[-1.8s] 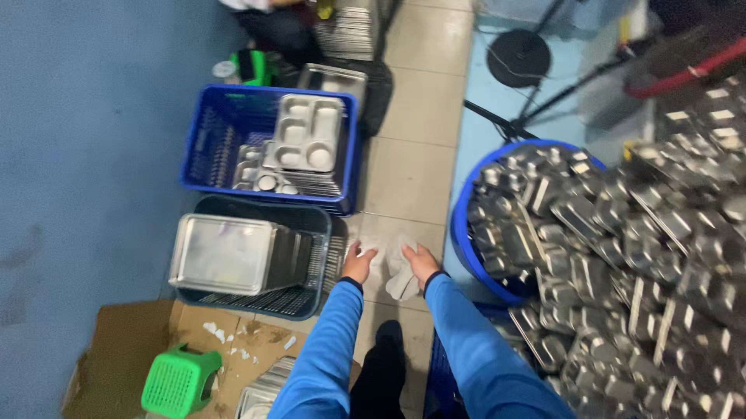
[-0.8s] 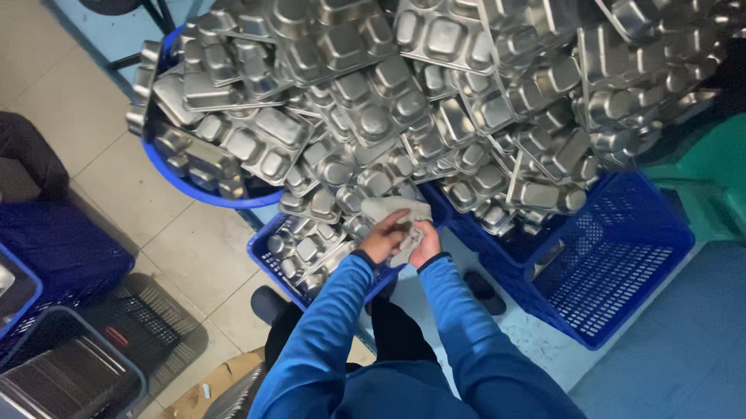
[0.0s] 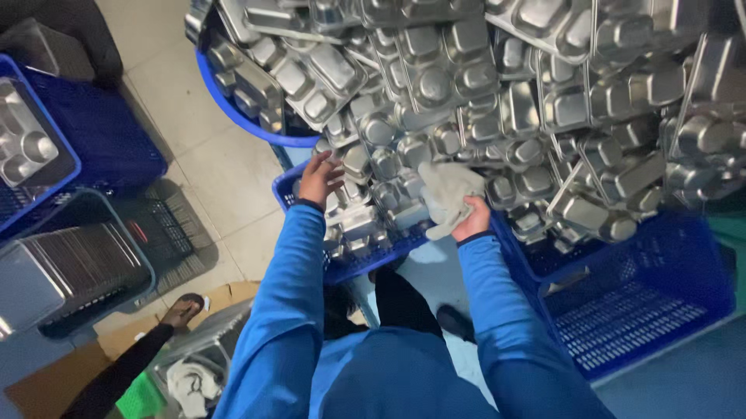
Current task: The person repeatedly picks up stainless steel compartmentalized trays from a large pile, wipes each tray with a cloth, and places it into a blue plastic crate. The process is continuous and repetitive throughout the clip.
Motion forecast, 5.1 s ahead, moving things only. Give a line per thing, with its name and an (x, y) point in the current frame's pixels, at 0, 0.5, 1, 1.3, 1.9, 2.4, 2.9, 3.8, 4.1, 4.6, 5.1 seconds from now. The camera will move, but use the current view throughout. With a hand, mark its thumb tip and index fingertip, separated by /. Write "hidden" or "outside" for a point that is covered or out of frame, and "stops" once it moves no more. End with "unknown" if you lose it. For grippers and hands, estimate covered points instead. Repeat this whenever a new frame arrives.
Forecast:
grey-white wiping cloth: (449, 193) (412, 183) (381, 233) (418, 202) (352, 204) (284, 206) (330, 240) (364, 237) (409, 254) (428, 244) (389, 271)
steel compartment tray: (420, 7) (420, 7) outside outside (351, 193) (224, 256) (245, 254) (324, 230) (340, 233) (351, 255) (344, 251)
left hand: (331, 165)/(332, 154) (352, 109)/(355, 103) (376, 43)/(376, 37) (375, 63)/(373, 44) (291, 197)/(299, 185) (257, 246)/(269, 254) (264, 288)/(264, 298) (315, 214)/(334, 200) (303, 207)/(325, 195) (312, 217)/(335, 210) (311, 227)/(340, 208)
right hand: (467, 195)/(456, 180) (432, 190)/(426, 174) (400, 235)/(396, 223) (437, 206)/(431, 192) (453, 161)/(441, 153) (292, 254)/(297, 233) (335, 246)/(321, 233) (364, 259)/(370, 243) (421, 271)/(418, 249) (419, 243)/(419, 236) (386, 261)/(381, 247)

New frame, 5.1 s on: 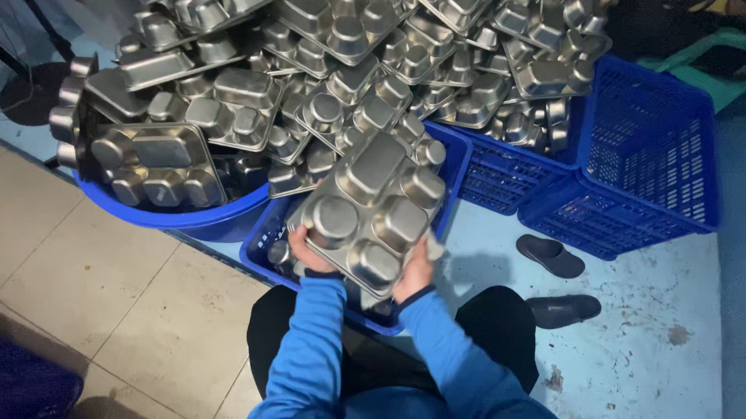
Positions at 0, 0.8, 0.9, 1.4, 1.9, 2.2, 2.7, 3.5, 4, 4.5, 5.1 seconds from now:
grey-white wiping cloth: (432, 247) (474, 234) (471, 236) (479, 189) (464, 194) (438, 214) (402, 267) (411, 245) (441, 239) (470, 233) (409, 214)
steel compartment tray: (371, 212) (422, 195) (413, 200) (399, 216) (410, 230) (408, 237) (404, 207) (335, 205) (415, 201) (403, 222) (389, 202)
left hand: (300, 226)/(323, 185) (386, 254)/(344, 218) (354, 235)/(347, 226) (347, 245)/(359, 230) (352, 248)/(366, 238) (359, 253)/(370, 244) (350, 230)/(359, 215) (286, 240)/(294, 224) (379, 266)/(373, 230) (323, 239)/(344, 226) (342, 245)/(364, 257)
right hand: (421, 236)/(402, 229) (453, 225)/(453, 210) (450, 231)/(452, 215) (415, 230)/(445, 207) (417, 219)/(449, 180) (414, 218)/(429, 197) (370, 285)/(381, 260) (432, 220)/(423, 214) (466, 208)/(446, 195) (466, 231)/(460, 220) (366, 265)/(396, 213)

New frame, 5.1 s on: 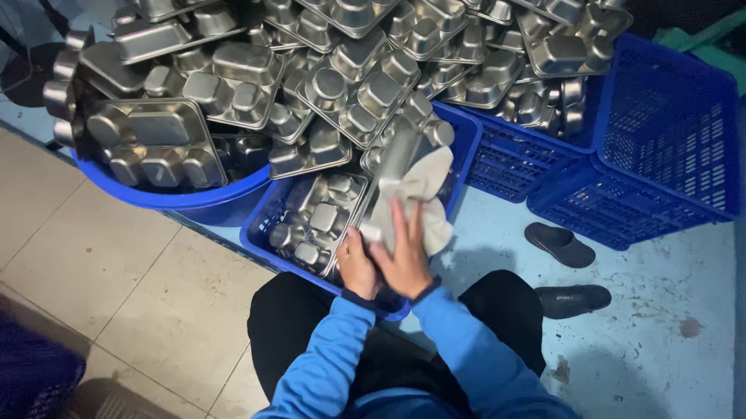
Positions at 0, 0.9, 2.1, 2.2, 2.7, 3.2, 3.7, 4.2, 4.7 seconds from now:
grey-white wiping cloth: (415, 200) (392, 175) outside outside (163, 212) (375, 180) (417, 99) (387, 96) (382, 101)
steel compartment tray: (396, 186) (303, 158) outside stops
left hand: (347, 229)/(369, 243) (178, 221)/(158, 212) outside outside (124, 204)/(154, 192) (351, 135)/(361, 138) (363, 79)/(350, 66) (382, 46)/(351, 20) (359, 48)/(321, 34)
right hand: (370, 251)/(402, 199) (357, 186)/(365, 155) outside outside (206, 162)/(201, 152) (386, 163)/(367, 167) (417, 80)/(406, 81) (385, 71)/(382, 74) (387, 74)/(381, 75)

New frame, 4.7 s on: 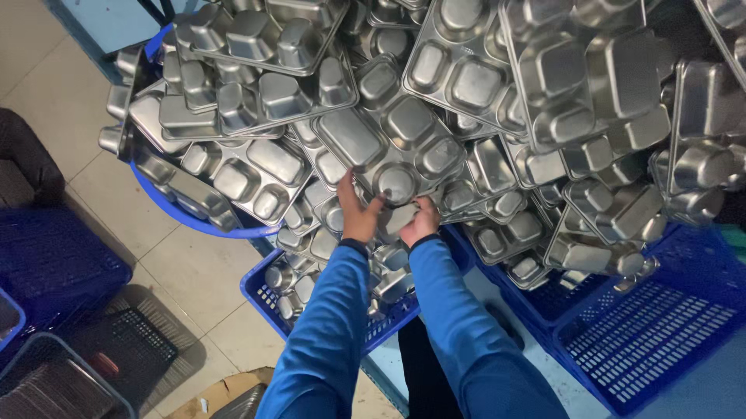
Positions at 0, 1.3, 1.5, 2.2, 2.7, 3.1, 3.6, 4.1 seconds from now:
grey-white wiping cloth: (399, 219) (497, 248) (506, 256) (504, 310) outside outside outside outside
steel compartment tray: (614, 214) (560, 208) (555, 224) (482, 224) outside outside outside outside
left hand: (380, 196)/(349, 167) (540, 174)/(530, 160) (543, 198)/(533, 203) (337, 234)/(375, 253) outside outside outside outside
right hand: (416, 193)/(411, 189) (541, 247)/(531, 237) (542, 251)/(535, 242) (399, 339)/(456, 287) outside outside outside outside

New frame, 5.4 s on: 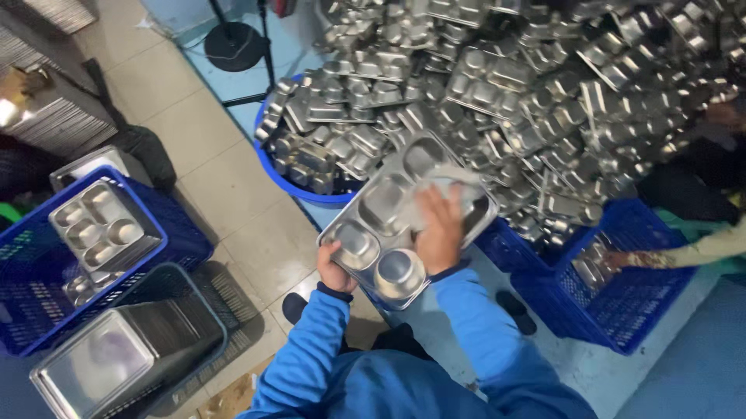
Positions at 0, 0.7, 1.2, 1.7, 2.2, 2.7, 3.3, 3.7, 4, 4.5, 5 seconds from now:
grey-white wiping cloth: (441, 196) (254, 260) (167, 225) (205, 214) (310, 212) (415, 212) (484, 162) (479, 123) (474, 113) hidden hidden
steel compartment tray: (406, 219) (234, 244) (148, 236) (108, 220) stops
steel compartment tray: (484, 81) (484, 81) (484, 81) (484, 81) (484, 81) (484, 81) (484, 81) (484, 81) (482, 56) (480, 90) (436, 114)
left hand: (335, 244)/(344, 226) (182, 277)/(188, 272) (98, 269)/(87, 276) (172, 218)/(162, 219) (295, 205)/(298, 203) (419, 210)/(422, 207) (468, 157)/(471, 150) (477, 131)/(477, 128) (450, 143)/(450, 143) (421, 103)/(427, 102) (454, 170)/(442, 162)
right hand: (430, 224)/(422, 195) (239, 246)/(246, 241) (143, 212)/(157, 205) (192, 196)/(199, 201) (305, 186)/(303, 183) (430, 204)/(418, 204) (500, 148)/(492, 144) (503, 112)/(489, 107) (499, 99)/(485, 92) (527, 117)/(515, 110) (473, 136)/(451, 136)

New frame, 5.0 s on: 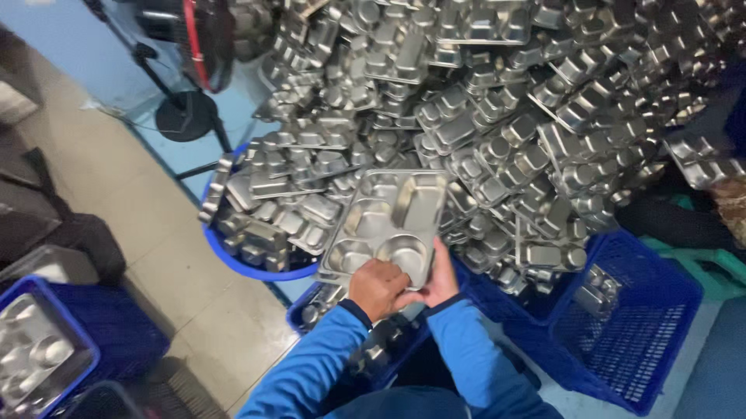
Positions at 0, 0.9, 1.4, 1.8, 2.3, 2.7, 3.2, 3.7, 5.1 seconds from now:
grey-white wiping cloth: hidden (459, 303) (349, 372) (361, 301) (207, 375) (98, 371) (141, 346) (239, 287) (405, 240)
steel compartment tray: (387, 227) (388, 279) (366, 277) (251, 267) (170, 373) (51, 377) outside outside hidden
left hand: (418, 291)/(401, 280) (321, 327)/(330, 304) (305, 348)/(305, 304) (206, 351)/(211, 333) outside outside (110, 353)/(89, 353) (215, 295)/(223, 285) (394, 274)/(391, 268)
right hand: (436, 237)/(411, 236) (402, 301)/(417, 287) (355, 357)/(341, 340) (377, 280)/(366, 267) (186, 364)/(192, 352) (70, 357)/(76, 347) (132, 329)/(141, 335) (262, 284)/(258, 278) (416, 219)/(409, 219)

